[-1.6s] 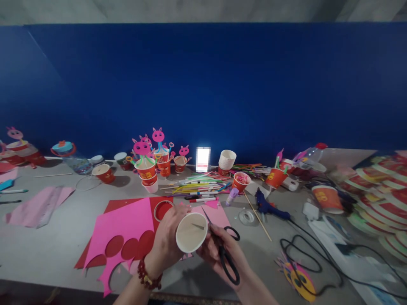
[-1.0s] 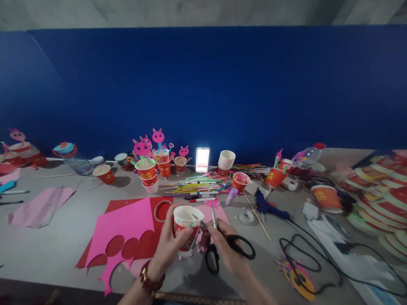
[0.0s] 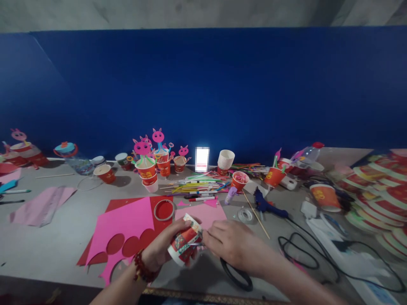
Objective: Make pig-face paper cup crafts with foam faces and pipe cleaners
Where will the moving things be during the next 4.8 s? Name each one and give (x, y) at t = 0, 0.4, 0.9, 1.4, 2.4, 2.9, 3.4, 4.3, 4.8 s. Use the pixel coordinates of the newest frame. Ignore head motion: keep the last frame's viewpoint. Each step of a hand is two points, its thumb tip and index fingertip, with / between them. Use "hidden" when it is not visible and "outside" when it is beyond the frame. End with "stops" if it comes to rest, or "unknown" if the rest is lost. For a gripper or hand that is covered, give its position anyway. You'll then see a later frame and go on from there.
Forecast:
red patterned paper cup: (186, 241) (186, 238) (185, 228) (184, 228) (193, 233) (194, 229) (194, 228) stops
black-handled scissors: (226, 264) (227, 263) (221, 237) (220, 241) (221, 232) (225, 235) (225, 227) (222, 229) (222, 237)
left hand: (192, 221)/(199, 222) (191, 218)/(199, 221) (189, 217)/(189, 205) (181, 215)/(186, 202) (184, 220)/(190, 209) (183, 226)/(188, 210) (184, 220)/(187, 210) (188, 224)/(189, 209) (191, 225)/(186, 204)
right hand: (208, 240)/(206, 241) (209, 237)/(207, 239) (205, 227)/(208, 244) (206, 225)/(205, 244) (211, 220)/(206, 228) (215, 226)/(212, 237) (216, 213)/(207, 217) (213, 219)/(205, 225) (210, 225)/(201, 221)

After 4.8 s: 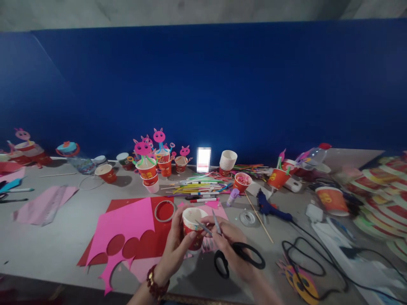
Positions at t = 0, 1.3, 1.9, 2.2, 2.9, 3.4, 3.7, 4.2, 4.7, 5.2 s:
red patterned paper cup: (194, 228) (195, 227) (195, 227) (195, 227) (190, 217) (189, 215) (187, 213) (187, 215) (186, 211) (192, 209)
black-handled scissors: (224, 242) (225, 250) (225, 250) (225, 250) (223, 250) (221, 253) (220, 246) (221, 254) (216, 240) (211, 251)
left hand: (192, 228)/(187, 207) (191, 225)/(194, 231) (192, 226)/(195, 230) (191, 226)/(195, 229) (188, 227)/(196, 226) (187, 225)/(194, 225) (186, 224)/(195, 221) (187, 223)/(192, 225) (185, 224)/(193, 224) (187, 225)/(190, 223)
right hand: (211, 229)/(201, 224) (212, 240)/(203, 243) (214, 240)/(203, 240) (213, 240)/(202, 238) (211, 236)/(200, 229) (207, 239)/(197, 233) (208, 231)/(199, 228) (207, 239)/(197, 240) (208, 225)/(199, 232) (200, 236)/(194, 239)

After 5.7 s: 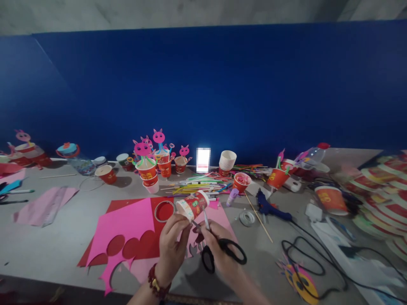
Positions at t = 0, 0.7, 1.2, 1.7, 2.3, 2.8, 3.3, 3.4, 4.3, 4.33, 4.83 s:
black-handled scissors: (214, 241) (211, 240) (214, 236) (211, 241) (210, 251) (209, 249) (210, 243) (210, 243) (211, 237) stops
left hand: (188, 226)/(192, 228) (185, 218)/(185, 213) (189, 221)/(190, 215) (188, 221)/(187, 213) (187, 219)/(187, 214) (192, 222)/(190, 217) (194, 222)/(191, 216) (194, 222)/(192, 216) (190, 221)/(189, 216) (190, 221)/(190, 216) (194, 226)/(193, 218)

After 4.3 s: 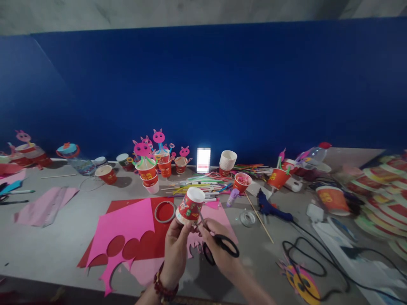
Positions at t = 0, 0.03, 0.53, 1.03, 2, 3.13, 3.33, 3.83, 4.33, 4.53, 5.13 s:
red patterned paper cup: (190, 207) (190, 207) (188, 210) (179, 227) (183, 243) (191, 237) (190, 236) (186, 233) (181, 220) (181, 216) (183, 216)
black-handled scissors: (212, 237) (212, 236) (213, 235) (212, 246) hidden (220, 238) (220, 239) (223, 242) (222, 243) (218, 248) (209, 252)
left hand: (190, 222)/(189, 216) (191, 222)/(190, 217) (194, 226)/(193, 218) (168, 212)/(182, 200) (184, 241)/(192, 208) (195, 254)/(190, 213) (195, 253)/(190, 215) (188, 235)/(193, 225) (176, 210)/(189, 211) (175, 209)/(185, 205) (178, 210)/(190, 207)

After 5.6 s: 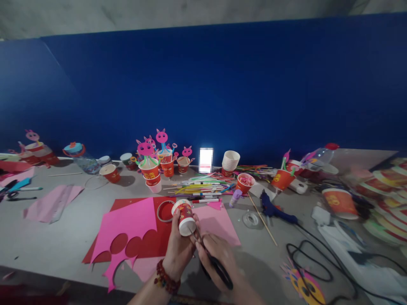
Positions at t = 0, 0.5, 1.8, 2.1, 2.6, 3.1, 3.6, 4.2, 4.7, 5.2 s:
red patterned paper cup: (184, 217) (184, 219) hidden (188, 218) (188, 214) (189, 214) (189, 212) (189, 212) (188, 214) (192, 210)
black-handled scissors: (207, 253) (206, 257) (207, 252) (208, 248) (211, 244) (214, 238) stops
right hand: (200, 245)/(198, 253) (197, 242)/(196, 252) (199, 241)/(195, 249) (200, 237)/(195, 241) (202, 231)/(203, 243) (206, 223)/(204, 237) (202, 225)/(203, 238) (201, 227)/(204, 240) (201, 227)/(202, 240) (202, 224)/(202, 236)

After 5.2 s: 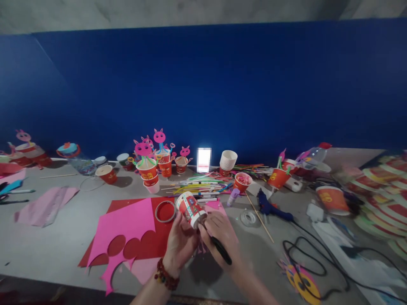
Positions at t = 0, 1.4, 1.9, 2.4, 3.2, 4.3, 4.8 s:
red patterned paper cup: (191, 210) (186, 215) (185, 214) (188, 224) (189, 215) (177, 208) (177, 208)
black-handled scissors: (211, 237) (211, 239) (229, 237) (231, 234) (233, 231) stops
left hand: (185, 211)/(196, 207) (181, 210)/(187, 207) (179, 209)/(186, 203) (189, 235)/(186, 208) (193, 229)/(189, 208) (193, 180)/(193, 179) (200, 173)/(199, 169)
right hand: (202, 224)/(202, 236) (201, 225)/(200, 241) (221, 230)/(223, 240) unknown

